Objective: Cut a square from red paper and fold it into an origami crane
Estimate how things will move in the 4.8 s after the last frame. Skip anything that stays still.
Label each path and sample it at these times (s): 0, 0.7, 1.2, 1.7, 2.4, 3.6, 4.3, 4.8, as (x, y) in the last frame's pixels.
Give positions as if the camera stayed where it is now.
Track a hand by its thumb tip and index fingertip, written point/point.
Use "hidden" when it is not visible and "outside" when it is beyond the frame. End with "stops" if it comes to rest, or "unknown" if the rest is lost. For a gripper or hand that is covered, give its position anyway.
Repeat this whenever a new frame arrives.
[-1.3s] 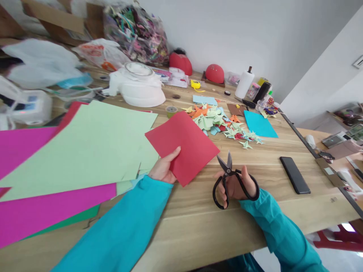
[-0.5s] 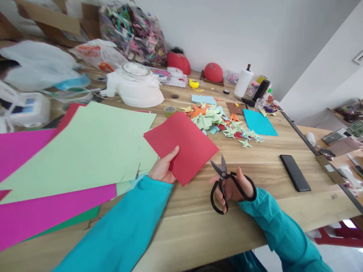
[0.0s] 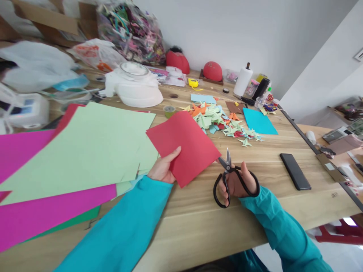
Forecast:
red paper square: (184, 147) (185, 151) (182, 147) (183, 148) (188, 159) (176, 141) (180, 142) (181, 142)
left hand: (182, 148)/(183, 142) (180, 147)/(184, 142) (182, 147)/(177, 139) (182, 150)/(178, 140) (184, 154)/(187, 150) (183, 148)/(177, 142) stops
right hand: (241, 157)/(215, 160) (239, 160)/(218, 157) (238, 158)/(218, 156) (239, 157)/(217, 157) (234, 158)/(217, 156) (234, 158)/(214, 159) (241, 156)/(217, 156) (240, 157)/(215, 160)

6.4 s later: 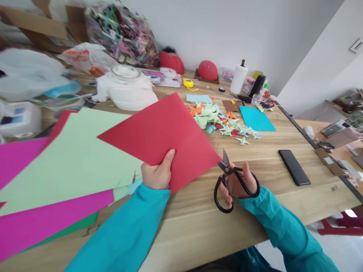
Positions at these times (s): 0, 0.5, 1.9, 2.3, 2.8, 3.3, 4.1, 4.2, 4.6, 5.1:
red paper square: (167, 141) (164, 139) (173, 143) (170, 141) (175, 145) (174, 144) (178, 148) (178, 148) (185, 152) (182, 152)
left hand: (174, 149)/(166, 147) (171, 148)/(164, 145) (176, 151)/(170, 147) (174, 150)/(167, 146) (179, 152)/(174, 147) (177, 151)/(172, 147) (181, 153)/(177, 151) (182, 153)/(176, 150) (183, 156)/(180, 149) (184, 153)/(176, 149)

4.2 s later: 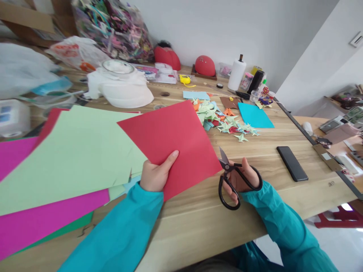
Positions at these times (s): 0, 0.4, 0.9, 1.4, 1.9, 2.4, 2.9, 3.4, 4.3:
red paper square: (174, 146) (181, 150) (178, 150) (175, 150) (172, 148) (168, 147) (177, 153) (176, 151) (180, 155)
left hand: (178, 151)/(172, 148) (179, 154)/(176, 147) (180, 151)/(172, 147) (176, 151)/(169, 146) (174, 150)/(166, 145) (171, 149)/(163, 144) (179, 152)/(171, 144) (179, 152)/(171, 146) (181, 153)/(174, 148)

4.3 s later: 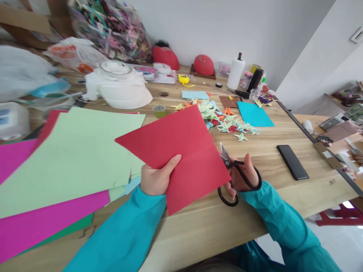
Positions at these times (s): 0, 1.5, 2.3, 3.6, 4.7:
red paper square: (179, 155) (185, 163) (184, 161) (196, 168) (191, 179)
left hand: (180, 154)/(173, 148) (180, 154)/(174, 150) (178, 153)/(171, 149) (190, 159)/(186, 150) (185, 158)/(177, 149)
right hand: (243, 153)/(215, 154) (242, 152)/(215, 162) (245, 151)/(218, 160) (245, 149)/(219, 157) (240, 152)/(215, 164)

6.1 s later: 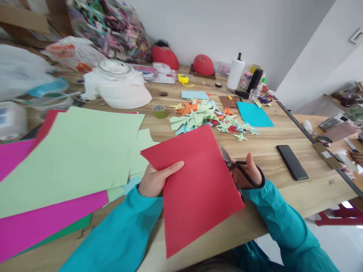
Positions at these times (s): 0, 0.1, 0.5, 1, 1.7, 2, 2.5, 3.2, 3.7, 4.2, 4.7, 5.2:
red paper square: (195, 184) (195, 184) (195, 181) (199, 188) (198, 186) (196, 183) (200, 187) stops
left hand: (188, 160)/(181, 149) (187, 159)/(180, 149) (186, 158)/(179, 149) (185, 160)/(185, 152) (188, 159)/(183, 152) (186, 158)/(181, 152) (189, 162)/(187, 156) (193, 165)/(191, 159) (190, 163)/(189, 160) stops

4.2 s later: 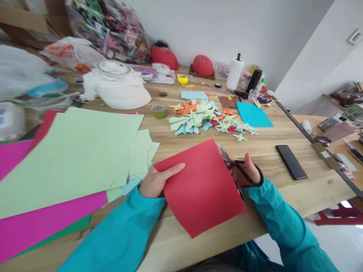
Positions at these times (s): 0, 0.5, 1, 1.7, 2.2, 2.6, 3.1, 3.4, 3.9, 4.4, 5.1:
red paper square: (201, 186) (199, 184) (200, 185) (202, 190) (204, 194) (195, 199) (201, 197) (199, 201) (202, 197) (206, 170) (206, 169)
black-handled scissors: (237, 169) (236, 168) (236, 166) (237, 167) (237, 167) (241, 163) (237, 160) (245, 160) (258, 161) (261, 164) (261, 164)
left hand: (188, 163)/(187, 160) (187, 161)/(185, 159) (189, 162)/(187, 159) (191, 165)/(191, 162) (194, 167)/(193, 164) (191, 165)/(191, 161) (192, 167)/(191, 159) (193, 173)/(193, 164) (191, 174)/(190, 161) (187, 157)/(178, 144) (188, 166)/(190, 152)
right hand: (244, 149)/(215, 159) (246, 149)/(217, 153) (246, 148)/(218, 153) (248, 148)/(219, 152) (249, 147)/(217, 154) (255, 144)/(224, 144) (229, 155)/(233, 144) (244, 160)/(247, 155) (250, 161)/(251, 157) (220, 152)/(219, 154) (222, 153)/(217, 153)

